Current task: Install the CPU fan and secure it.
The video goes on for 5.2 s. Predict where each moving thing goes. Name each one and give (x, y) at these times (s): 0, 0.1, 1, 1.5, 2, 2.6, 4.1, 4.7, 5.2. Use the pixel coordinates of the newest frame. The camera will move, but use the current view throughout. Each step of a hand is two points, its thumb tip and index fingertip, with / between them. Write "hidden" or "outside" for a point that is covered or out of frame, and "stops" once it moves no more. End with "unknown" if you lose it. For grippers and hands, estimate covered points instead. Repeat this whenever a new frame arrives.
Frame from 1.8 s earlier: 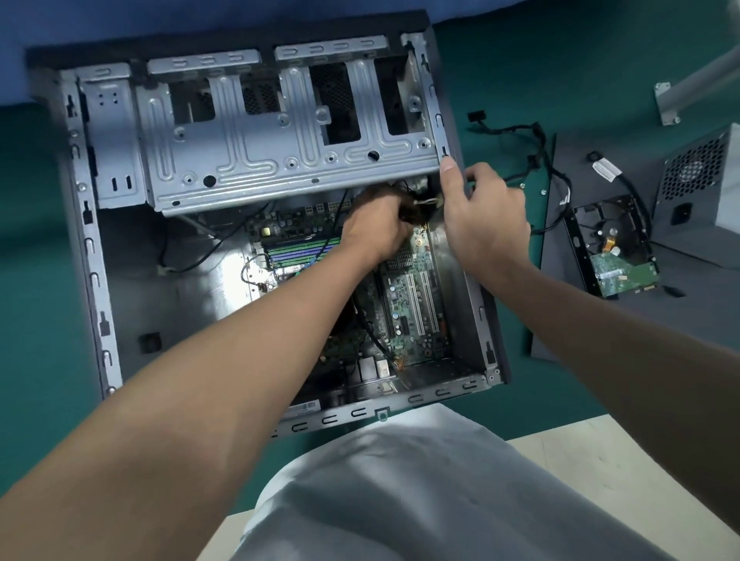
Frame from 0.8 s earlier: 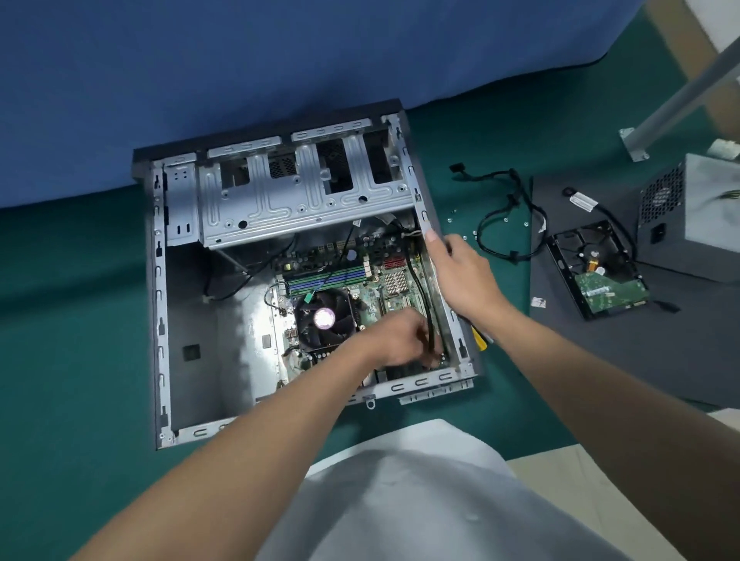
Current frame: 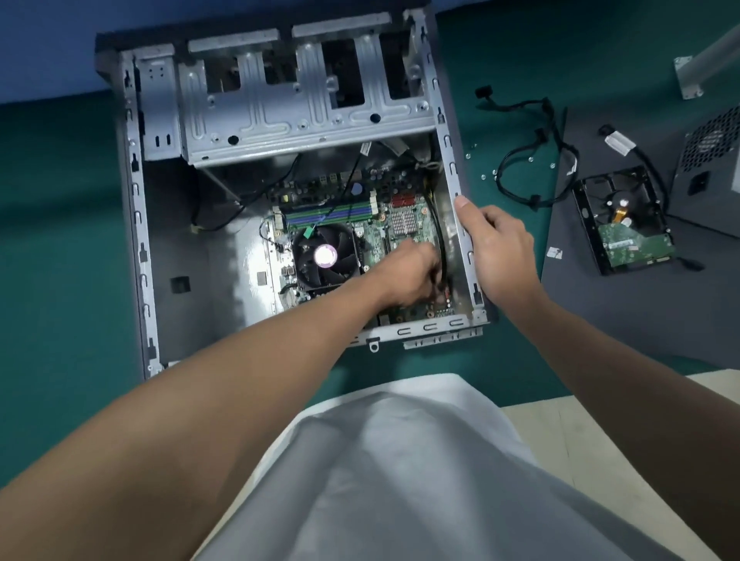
thin black cable with green connector: (340, 197) (340, 197) (340, 197) (340, 197) (340, 197) (340, 197) (298, 194) (294, 190) (288, 194)
left hand: (428, 293)/(431, 289) (426, 287)/(431, 285) (443, 281)/(440, 272) (444, 288)/(440, 275) (450, 285)/(434, 274) (439, 281)/(437, 274) (195, 211)/(183, 144) (187, 214)/(185, 146) (185, 211)/(184, 145)
right hand: (461, 195)/(462, 236) (460, 196)/(464, 238) (461, 195)/(475, 246) (460, 195)/(477, 241) (460, 196)/(475, 240) (460, 195)/(471, 238) (276, 190)/(290, 199) (277, 189)/(283, 191) (282, 195)/(278, 198)

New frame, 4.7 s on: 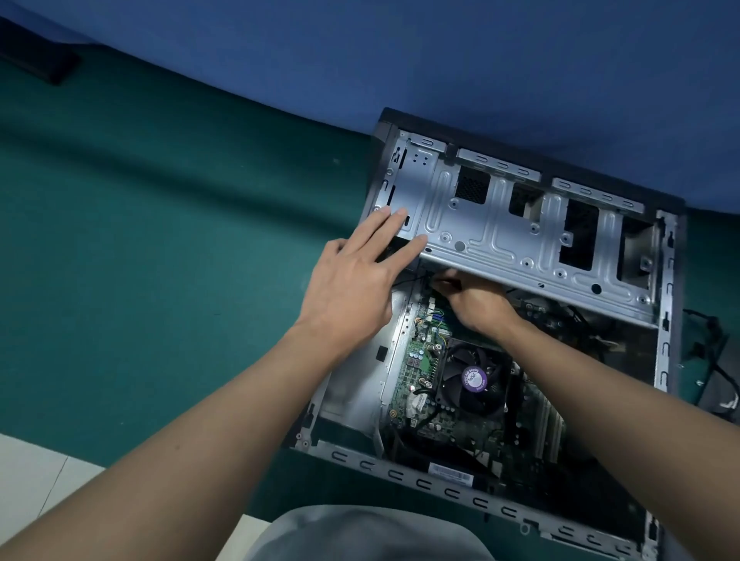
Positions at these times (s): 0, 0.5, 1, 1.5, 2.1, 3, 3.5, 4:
thin black cable with green connector: (441, 281) (435, 283) (434, 283) (435, 283) (435, 280) (506, 296) stops
right hand: (438, 280)/(435, 281) (439, 288)/(429, 284) (439, 288)/(433, 289) (433, 286)/(432, 286) (432, 283)/(433, 284) (511, 438)/(512, 426) (501, 439)/(510, 447) (507, 445)/(521, 452)

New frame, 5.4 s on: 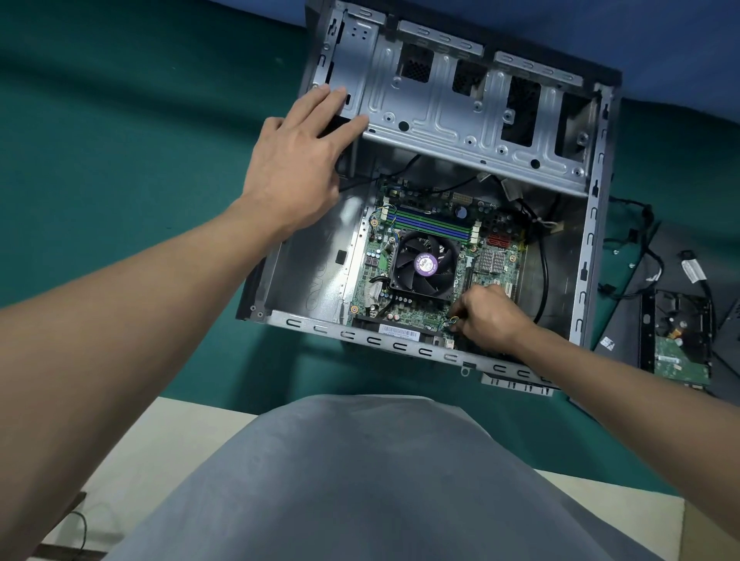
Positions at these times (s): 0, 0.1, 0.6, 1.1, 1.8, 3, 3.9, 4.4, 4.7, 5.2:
black cable with white label: (513, 192) (513, 192) (513, 192) (513, 192) (513, 192) (506, 224) (501, 183) (488, 194) (485, 189) (507, 195)
left hand: (325, 168)/(357, 110) (325, 168)/(357, 109) (324, 167)/(357, 111) (325, 170)/(356, 109) (367, 205)/(383, 179) (459, 283)/(444, 293) (516, 196)/(524, 205) (509, 194)/(530, 177) (498, 195)/(523, 195) (526, 198)/(524, 206)
right hand: (460, 325)/(453, 324) (462, 327)/(459, 330) (469, 326)/(459, 331) (469, 323)/(463, 328) (450, 325)/(471, 318) (518, 223)/(502, 225) (533, 186)/(541, 166) (528, 195)/(533, 184) (526, 192)/(533, 187) (535, 196)/(541, 200)

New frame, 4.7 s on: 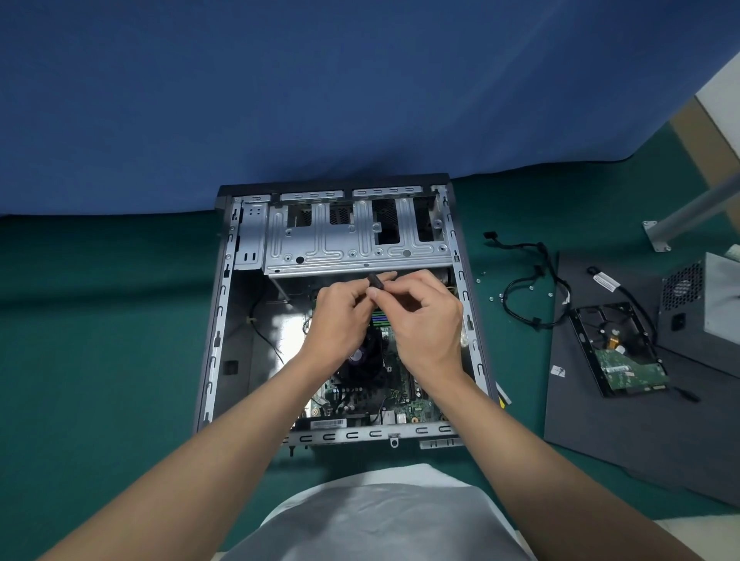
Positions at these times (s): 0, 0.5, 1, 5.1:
black cable with white label: (377, 282) (397, 281) (401, 305) hidden
left hand: (370, 290)/(391, 284) (389, 286)/(391, 292) (390, 306)/(387, 314) unknown
right hand: (373, 288)/(379, 282) (393, 283)/(397, 286) (401, 314)/(408, 306) (464, 249)/(467, 280)

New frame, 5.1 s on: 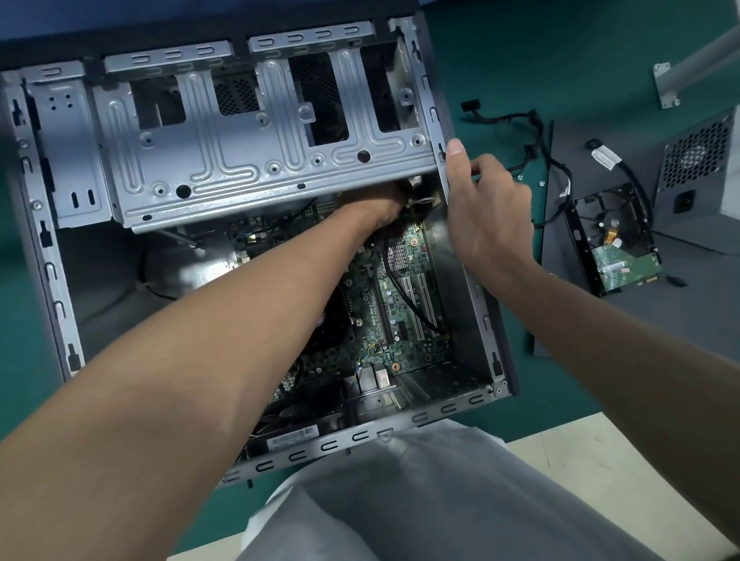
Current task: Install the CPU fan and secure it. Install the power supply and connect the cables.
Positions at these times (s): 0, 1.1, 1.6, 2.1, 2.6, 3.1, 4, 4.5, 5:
grey metal power supply: (701, 179) (701, 179) (701, 179) (701, 179) (701, 179) (701, 179) (680, 184) (656, 198) (576, 136)
right hand: (454, 139)/(454, 188) (454, 137)/(454, 186) (452, 140)/(456, 187) (455, 142)/(456, 186) (473, 154)/(442, 205) (692, 219)/(689, 228) (675, 187)/outside outside outside

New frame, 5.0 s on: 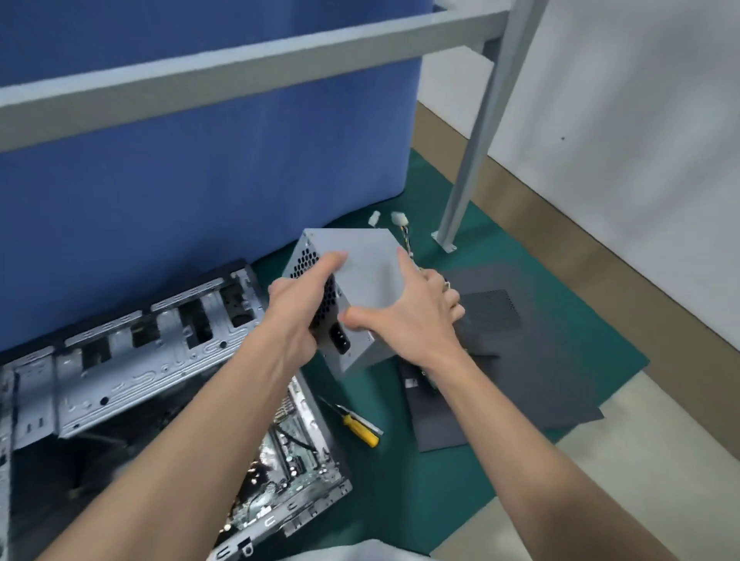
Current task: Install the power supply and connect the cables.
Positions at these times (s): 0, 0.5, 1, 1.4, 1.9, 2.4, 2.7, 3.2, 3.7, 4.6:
grey metal power supply: (353, 295) (208, 321) (186, 401) (219, 339) (165, 373) (214, 437) (208, 444) (147, 480) (145, 497) (116, 506)
left hand: (355, 249)/(337, 277) (207, 318)/(90, 290) (182, 496)/(64, 427) (78, 508)/(54, 461) (80, 516)/(104, 515) (91, 442)/(125, 430) (88, 431)/(86, 441) (55, 395)/(96, 417) outside outside/(24, 525)
right hand: (342, 317)/(389, 248) (218, 261)/(214, 265) (62, 394)/(117, 394) (91, 342)/(146, 330) (51, 405)/(121, 334) (145, 450)/(182, 383) (120, 460)/(165, 391) outside/(79, 430) (15, 554)/(88, 455) outside/(26, 482)

